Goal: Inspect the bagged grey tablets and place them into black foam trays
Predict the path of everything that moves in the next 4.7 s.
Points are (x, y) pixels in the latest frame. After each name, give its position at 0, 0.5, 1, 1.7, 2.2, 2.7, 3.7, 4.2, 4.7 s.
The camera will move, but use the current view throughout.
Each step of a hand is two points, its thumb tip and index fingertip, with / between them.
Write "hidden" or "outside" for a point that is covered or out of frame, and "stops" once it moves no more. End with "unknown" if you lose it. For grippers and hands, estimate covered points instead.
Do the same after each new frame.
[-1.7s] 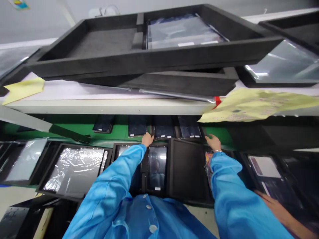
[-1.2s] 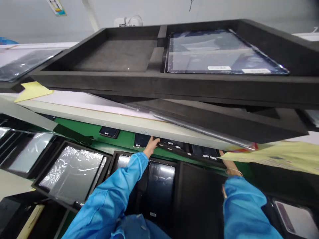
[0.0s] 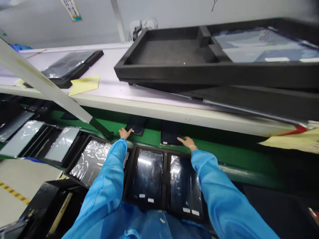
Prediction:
bagged grey tablet: (136, 125) (140, 142) (146, 170) (148, 181) (122, 201) outside outside outside outside
bagged grey tablet: (172, 133) (173, 135) (192, 184) (188, 194) outside hidden hidden outside outside
right hand: (180, 138)/(183, 136) (178, 133)/(179, 133) (200, 196)/(199, 190) (168, 190)/(175, 170) (243, 210)/(241, 190) (254, 232)/(252, 229) (219, 235)/(243, 209) outside outside

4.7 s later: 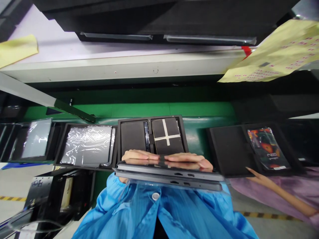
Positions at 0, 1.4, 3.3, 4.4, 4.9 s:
bagged grey tablet: (169, 171) (153, 177) (150, 178) (199, 154) (203, 161)
bagged grey tablet: (169, 181) (152, 185) (153, 189) (201, 164) (205, 174)
left hand: (130, 180)/(144, 160) (109, 189)/(115, 166) (157, 186)/(154, 180) (147, 179)/(146, 163) (117, 153)/(129, 141)

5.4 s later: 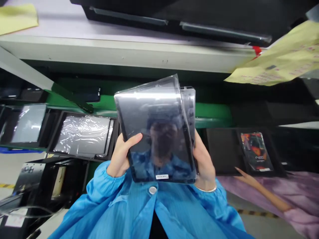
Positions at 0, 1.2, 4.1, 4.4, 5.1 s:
bagged grey tablet: (155, 133) (154, 136) (158, 133) (165, 134) (208, 139)
bagged grey tablet: (182, 129) (186, 138) (170, 134) (166, 134) (199, 139)
left hand: (143, 133)/(141, 129) (139, 137)/(134, 129) (150, 129)/(146, 128) unknown
right hand: (195, 142)/(190, 120) (189, 146)/(191, 123) (173, 136)/(175, 136) (174, 137)/(176, 136) (212, 142)/(212, 143)

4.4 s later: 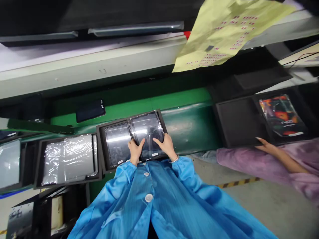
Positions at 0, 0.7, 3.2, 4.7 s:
bagged grey tablet: (149, 135) (191, 128) (139, 149) (130, 159)
bagged grey tablet: (152, 134) (185, 129) (161, 138) (161, 138)
right hand: (157, 136)/(160, 135) (196, 130)/(197, 130) (161, 161)/(165, 139) (146, 159)/(141, 153)

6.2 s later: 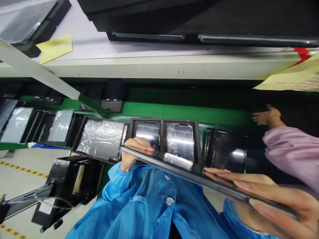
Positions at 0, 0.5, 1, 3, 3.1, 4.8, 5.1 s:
bagged grey tablet: (199, 178) (200, 179) (186, 166) (170, 147) (170, 145) (230, 151) (230, 151)
black two-slot foam tray: (102, 96) (102, 96) (102, 96) (102, 96) (102, 96) (133, 107) (148, 106)
bagged grey tablet: (94, 93) (94, 93) (94, 93) (94, 93) (94, 93) (94, 93) (132, 91)
bagged grey tablet: (115, 91) (115, 91) (115, 91) (115, 91) (115, 91) hidden (160, 100)
left hand: (142, 150)/(144, 149) (140, 156)/(144, 155) (152, 159)/(155, 158) (173, 137)/(157, 109) (176, 138)/(159, 110) (127, 106)/(121, 104) (122, 104)/(120, 105)

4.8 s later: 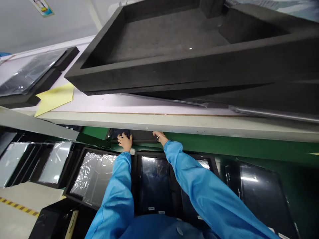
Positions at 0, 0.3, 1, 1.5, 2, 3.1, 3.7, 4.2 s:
black two-slot foam tray: (136, 137) (154, 139) (181, 206) stops
bagged grey tablet: (120, 134) (136, 135) (154, 186) (153, 184) (128, 189) (155, 185) (150, 184) (136, 195)
bagged grey tablet: hidden (166, 130) (197, 177) (198, 177) (249, 195) (241, 222) (238, 220) (229, 219)
left hand: (129, 136)/(123, 134) (125, 135)/(122, 135) (140, 201)/(131, 191) (168, 188)/(162, 168) (119, 199)/(111, 179) (170, 195)/(172, 178) (156, 200)/(160, 183) (126, 203)/(112, 181)

